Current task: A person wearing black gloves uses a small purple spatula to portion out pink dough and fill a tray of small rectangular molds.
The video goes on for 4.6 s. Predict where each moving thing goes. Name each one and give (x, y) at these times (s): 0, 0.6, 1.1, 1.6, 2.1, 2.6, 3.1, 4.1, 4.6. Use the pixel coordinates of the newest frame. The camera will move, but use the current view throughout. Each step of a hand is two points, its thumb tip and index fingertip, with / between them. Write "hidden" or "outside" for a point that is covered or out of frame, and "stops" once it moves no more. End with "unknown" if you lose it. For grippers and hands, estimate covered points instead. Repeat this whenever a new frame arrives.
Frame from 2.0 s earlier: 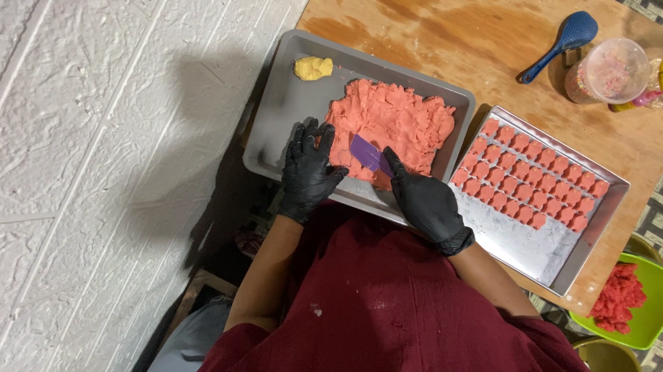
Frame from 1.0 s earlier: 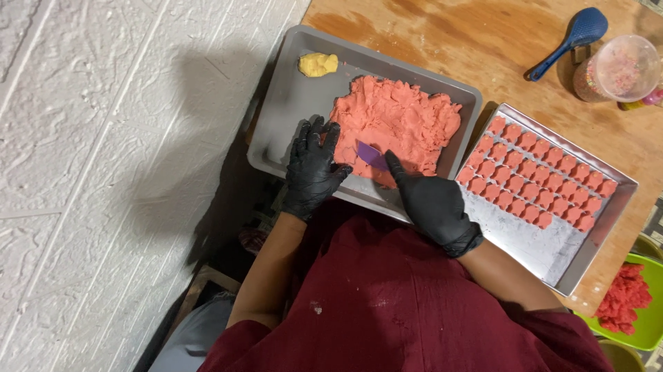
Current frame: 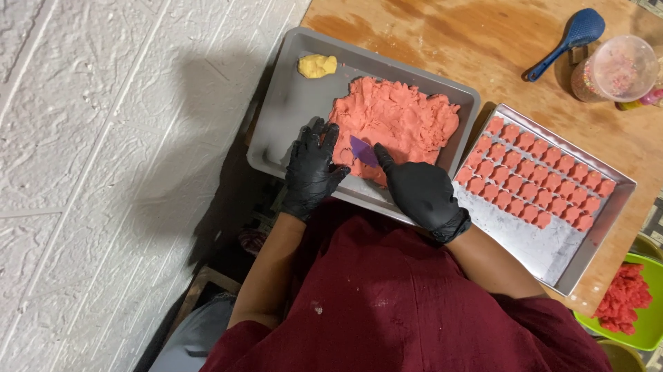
purple spatula: (376, 159) (380, 162) (380, 158) (381, 165) (389, 160) (386, 121) stops
small metal cookie cutter: hidden hidden hidden hidden (367, 169) (365, 165) (375, 167) (396, 170) (413, 178)
flower-shaped pink dough piece: hidden hidden hidden hidden hidden (367, 165) (377, 168) (399, 172) (418, 180)
left hand: (350, 169)/(334, 126) (349, 169)/(341, 130) (349, 169)/(344, 131) (349, 171)/(346, 131) (347, 167)/(351, 138) (366, 164)/(360, 140) (370, 162)/(364, 143) (393, 174)/(388, 140) (422, 187)/(416, 153)
right hand: (382, 180)/(376, 148) (391, 181)/(384, 144) (399, 175)/(396, 143) (400, 181)/(383, 143) (414, 180)/(400, 147) (366, 180)/(367, 149) (373, 181)/(374, 150) (399, 184)/(408, 150) (411, 188)/(423, 152)

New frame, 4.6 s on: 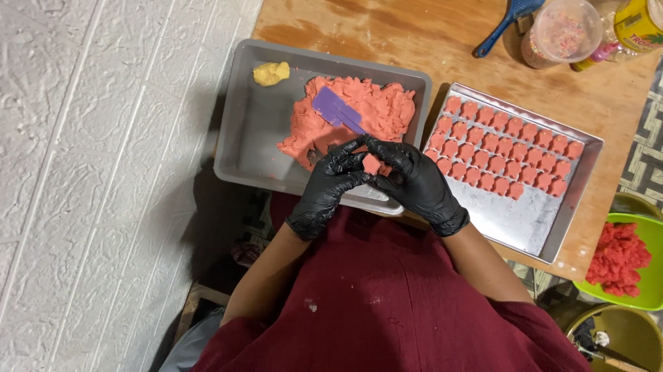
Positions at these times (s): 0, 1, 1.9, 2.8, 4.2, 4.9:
small metal cookie cutter: (372, 164) (526, 187) (525, 198) (526, 198) (524, 196) (502, 202)
flower-shaped pink dough piece: (372, 164) (530, 186) (530, 198) stops
left hand: (377, 171)/(368, 139) (380, 167)/(381, 136) (385, 160)/(380, 145) (377, 168)/(377, 156) (372, 165)/(371, 147) (373, 169)/(372, 145)
right hand: (367, 173)/(368, 135) (525, 199)/(540, 191) (521, 205)/(530, 198) (524, 208)/(534, 201) (525, 207)/(529, 195) (508, 212)/(514, 202)

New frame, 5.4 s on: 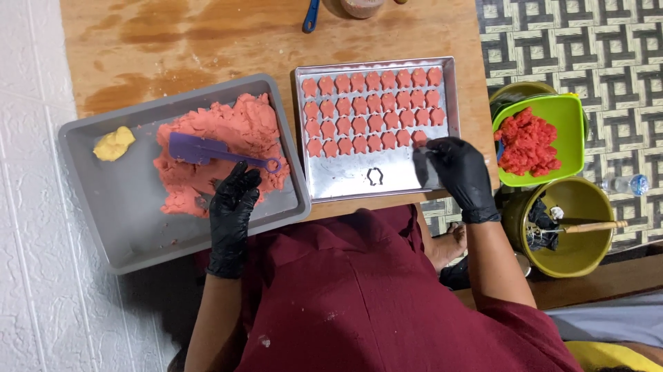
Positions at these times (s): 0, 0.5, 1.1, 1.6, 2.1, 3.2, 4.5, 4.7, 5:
left hand: (259, 190)/(248, 167) (254, 188)/(243, 166) (255, 183)/(244, 166) (252, 183)/(254, 170) (254, 185)/(251, 171) (253, 190)/(246, 171) (254, 191)/(244, 170) (249, 187)/(250, 170) (234, 185)/(226, 165)
right hand: (426, 155)/(425, 145) (432, 154)/(440, 136) (435, 138)/(441, 136) (418, 141)/(431, 146) (423, 149)/(434, 140) (422, 148)/(426, 145) (444, 138)/(446, 130) (537, 157)/(547, 134) (526, 162)/(540, 140)

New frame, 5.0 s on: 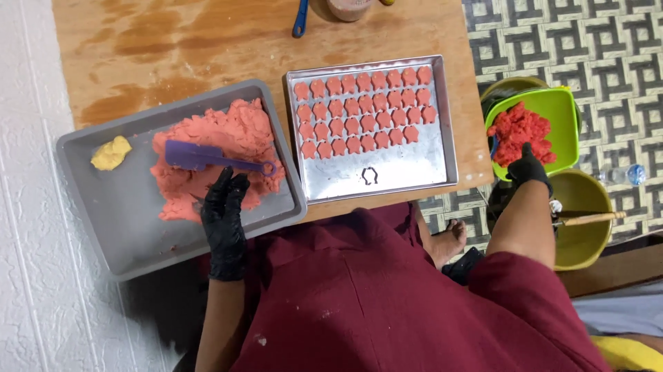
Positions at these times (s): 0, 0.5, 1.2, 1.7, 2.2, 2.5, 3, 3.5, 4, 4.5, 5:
purple spatula: (208, 157) (208, 157) (209, 158) (240, 144) (259, 155) (259, 162) (245, 183) (189, 162) (225, 160) (258, 159) (279, 175)
small metal cookie cutter: (370, 176) (299, 190) (207, 208) (180, 218) (152, 228) (153, 224) (153, 222) (133, 242) (131, 240) (139, 239) (133, 240)
small metal cookie cutter: hidden hidden hidden (179, 228) (155, 234) (155, 231) (155, 228) (145, 247) (147, 240) (154, 242) (148, 240)
left hand: (236, 190)/(228, 171) (240, 190)/(227, 173) (186, 221)/(187, 198) (199, 218)/(166, 201) (168, 225)/(130, 215) (165, 227)/(131, 214) (165, 226)/(134, 213) (140, 239)/(128, 230) (147, 238)/(112, 235) (154, 229)/(116, 227) (147, 238)/(112, 232)
right hand: (525, 157)/(538, 134) (362, 170)/(372, 154) (217, 185)/(204, 172) (240, 161)/(224, 140) (255, 184)/(228, 164) (252, 178)/(230, 157) (222, 205)/(211, 188) (161, 187)/(150, 203) (165, 213)/(159, 213) (226, 186)/(222, 190) (229, 195)/(243, 189)

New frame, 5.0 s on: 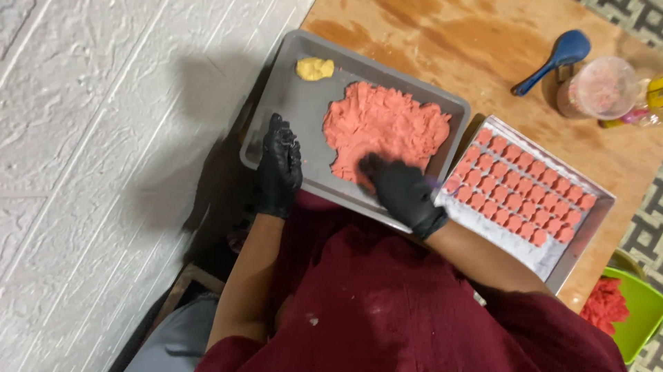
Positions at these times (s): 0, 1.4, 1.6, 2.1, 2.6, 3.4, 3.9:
purple spatula: (404, 177) (387, 179) (393, 176) (395, 184) (414, 196) (376, 171) (373, 180)
right hand: (374, 164)/(385, 168) (364, 184)/(362, 181) (360, 180)/(361, 177) (368, 178)/(361, 168) (387, 199)/(383, 182) (349, 170)/(342, 152) (345, 179)/(334, 163)

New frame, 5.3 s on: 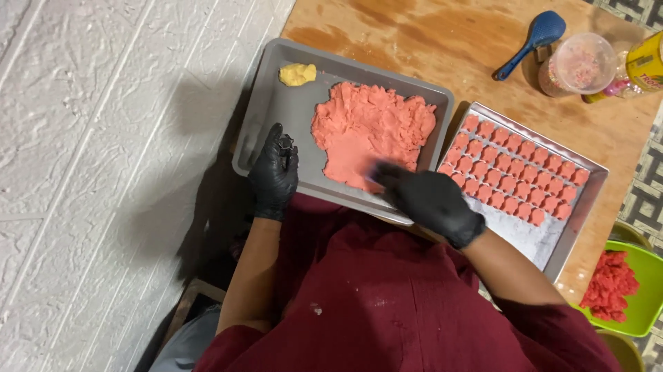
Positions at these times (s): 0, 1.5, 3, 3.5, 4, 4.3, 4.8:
purple spatula: (402, 185) (377, 160) (362, 96) stops
small metal cookie cutter: (286, 143) (288, 142) (353, 160) (357, 166) (357, 168) stops
small metal cookie cutter: (286, 149) (287, 147) (339, 168) (345, 154) stops
left hand: (292, 148)/(279, 126) (293, 146)/(281, 128) (346, 169)/(349, 137) (354, 169)/(352, 136) (341, 160)/(353, 144) (339, 161)/(354, 143) (347, 159)/(345, 131)
right hand: (387, 194)/(375, 181) (366, 172)/(353, 155) (384, 175)/(376, 154) (380, 178)/(357, 160) (370, 181)/(359, 163) (371, 185)/(360, 167) (363, 183)/(350, 162)

